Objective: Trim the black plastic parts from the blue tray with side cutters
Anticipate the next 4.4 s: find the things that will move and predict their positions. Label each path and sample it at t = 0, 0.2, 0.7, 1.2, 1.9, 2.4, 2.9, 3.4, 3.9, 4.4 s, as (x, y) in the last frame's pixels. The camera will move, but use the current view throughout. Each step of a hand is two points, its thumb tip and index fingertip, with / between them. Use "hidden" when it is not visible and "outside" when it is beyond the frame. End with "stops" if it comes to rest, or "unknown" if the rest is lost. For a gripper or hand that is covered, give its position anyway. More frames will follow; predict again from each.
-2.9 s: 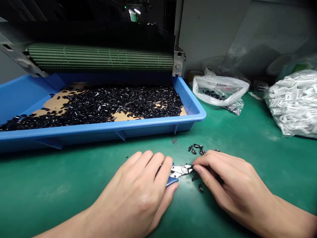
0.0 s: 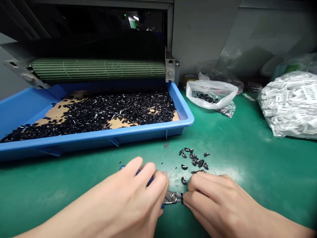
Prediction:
blue-handled side cutters: (167, 198) (169, 198) (161, 182) (163, 181) (166, 184) (169, 184) (157, 187) (158, 176) (159, 175) (163, 179)
black curved plastic part: (184, 167) (184, 167) (184, 167) (184, 167) (184, 167) (184, 167) (184, 167) (182, 169) (182, 174) (181, 177)
black curved plastic part: (184, 180) (184, 180) (182, 180) (184, 184) (184, 183) (183, 185) (185, 189) stops
left hand: (164, 207)/(159, 198) (164, 206)/(156, 201) (158, 190)/(159, 175) (162, 188)/(163, 173) (166, 192)/(164, 180) (168, 191)/(162, 175) (156, 193)/(155, 181) (154, 180)/(158, 167) (156, 180)/(159, 167) (161, 184)/(164, 168)
right hand: (191, 199)/(195, 213) (191, 198)/(190, 207) (187, 184)/(184, 188) (189, 183)/(186, 187) (190, 184)/(186, 190) (189, 183)/(187, 192) (193, 183)/(186, 194) (188, 170)/(186, 175) (189, 174)/(185, 178) (186, 178)/(186, 185)

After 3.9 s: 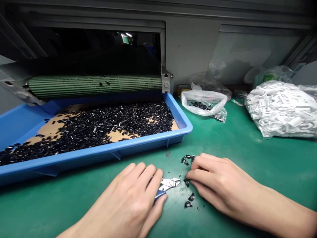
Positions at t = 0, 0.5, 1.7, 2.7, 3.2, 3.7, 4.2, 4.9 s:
blue-handled side cutters: (165, 185) (169, 188) (168, 183) (181, 190) (184, 188) (182, 192) (182, 187) (190, 182)
black curved plastic part: hidden hidden (204, 169) (198, 187) (198, 187) (198, 189) stops
left hand: (163, 190)/(164, 176) (169, 194)/(169, 177) (163, 187)/(168, 170) (183, 196)/(179, 177) (181, 192)/(176, 182) (184, 200)/(175, 190) (182, 194)/(177, 182) (192, 185)/(185, 174)
right hand: (194, 181)/(190, 185) (191, 185)/(192, 192) (211, 168)/(205, 171) (200, 189)/(200, 192) (207, 187)/(209, 200) (215, 170)/(211, 176) (208, 176)/(212, 180) (211, 181)/(213, 189)

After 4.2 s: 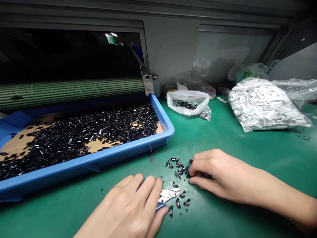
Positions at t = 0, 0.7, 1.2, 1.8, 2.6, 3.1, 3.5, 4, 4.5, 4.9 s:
blue-handled side cutters: (164, 196) (173, 189) (178, 187) (163, 192) (160, 191) (160, 192) (161, 196) (165, 196) (164, 197) (167, 194)
black curved plastic part: (189, 177) (187, 181) (189, 184) hidden hidden hidden hidden hidden hidden hidden
black curved plastic part: hidden hidden hidden hidden (180, 173) (177, 186) (183, 185) (183, 187) (182, 188) (182, 189)
left hand: (162, 204)/(161, 190) (173, 193)/(169, 180) (174, 192)/(166, 189) (162, 197)/(161, 181) (158, 196)/(158, 183) (160, 199)/(159, 182) (163, 202)/(161, 186) (165, 203)/(163, 184) (166, 204)/(163, 182) (168, 199)/(163, 186)
right hand: (192, 180)/(196, 184) (194, 184)/(196, 193) (195, 184)/(200, 193) (183, 172)/(181, 177) (186, 174)/(185, 180) (184, 187)/(185, 196) (192, 192)/(194, 199) (192, 190)/(196, 199) (191, 192)/(196, 203) (193, 190)/(194, 203)

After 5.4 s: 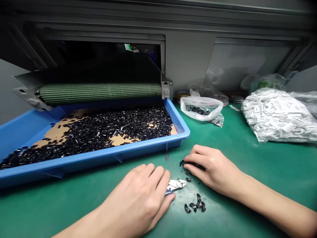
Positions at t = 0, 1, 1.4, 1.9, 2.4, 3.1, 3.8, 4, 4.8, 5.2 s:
blue-handled side cutters: (171, 186) (173, 184) (173, 186) (178, 186) (173, 181) (175, 177) (172, 179) (172, 176) (177, 172) (176, 173)
black curved plastic part: (182, 163) (189, 184) (189, 186) (191, 185) hidden hidden hidden hidden hidden hidden
black curved plastic part: hidden hidden hidden hidden (190, 164) (190, 175) hidden hidden hidden hidden
black curved plastic part: hidden hidden hidden hidden hidden hidden (196, 165) (191, 161) (191, 170) (191, 170)
left hand: (171, 193)/(167, 183) (174, 192)/(173, 176) (175, 192)/(174, 176) (177, 192)/(170, 182) (173, 187)/(172, 175) (177, 185)/(176, 166) (173, 184)/(169, 176) (171, 183)/(170, 170) (178, 178)/(174, 168) (177, 180)/(175, 166)
right hand: (187, 165)/(185, 167) (193, 183)/(189, 189) (192, 184)/(190, 193) (195, 181)/(192, 188) (194, 167)/(192, 172) (192, 174)/(192, 180) (199, 158)/(194, 161) (194, 161)/(192, 163) (195, 169)/(194, 175) (194, 168)/(192, 174)

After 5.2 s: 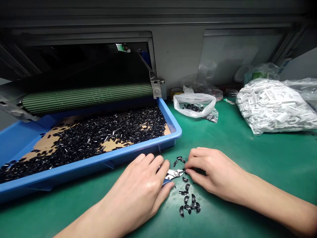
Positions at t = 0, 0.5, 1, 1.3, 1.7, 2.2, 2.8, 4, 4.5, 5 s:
blue-handled side cutters: (170, 175) (170, 176) (170, 176) (174, 178) (168, 177) (169, 174) (172, 171) (169, 176) (174, 173) (177, 172)
black curved plastic part: hidden hidden hidden hidden (182, 160) (183, 169) (183, 169) hidden hidden hidden
left hand: (171, 182)/(169, 167) (172, 181)/(169, 167) (171, 181)/(167, 172) (172, 184)/(165, 182) (168, 183)/(163, 177) (170, 178)/(166, 169) (173, 178)/(165, 175) (169, 179)/(168, 170) (176, 176)/(172, 168) (176, 177)/(170, 174)
right hand: (188, 169)/(187, 175) (188, 169)/(188, 177) (188, 171)/(192, 183) (188, 173)/(190, 182) (186, 161)/(181, 163) (185, 169)/(181, 174) (185, 169)/(183, 178) (193, 167)/(187, 172) (191, 168)/(191, 177) (191, 169)/(190, 178)

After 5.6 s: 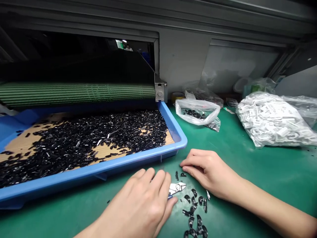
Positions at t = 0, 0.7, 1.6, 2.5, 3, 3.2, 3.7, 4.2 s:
blue-handled side cutters: (172, 190) (173, 184) (175, 185) (178, 187) (180, 186) (180, 184) (159, 192) (147, 194)
black curved plastic part: hidden hidden (201, 191) (191, 183) (192, 183) (192, 183) hidden hidden
left hand: (172, 194)/(169, 183) (174, 190)/(171, 179) (177, 192)/(170, 179) (180, 194)/(175, 181) (182, 192)/(172, 184) (182, 189)/(171, 188) (161, 200)/(160, 181) (146, 209)/(148, 182)
right hand: (183, 166)/(179, 169) (203, 196)/(200, 199) (200, 175)/(197, 182) (194, 184)/(191, 189) (197, 183)/(195, 193) (198, 183)/(196, 191) (210, 176)/(202, 179) (218, 198)/(209, 189)

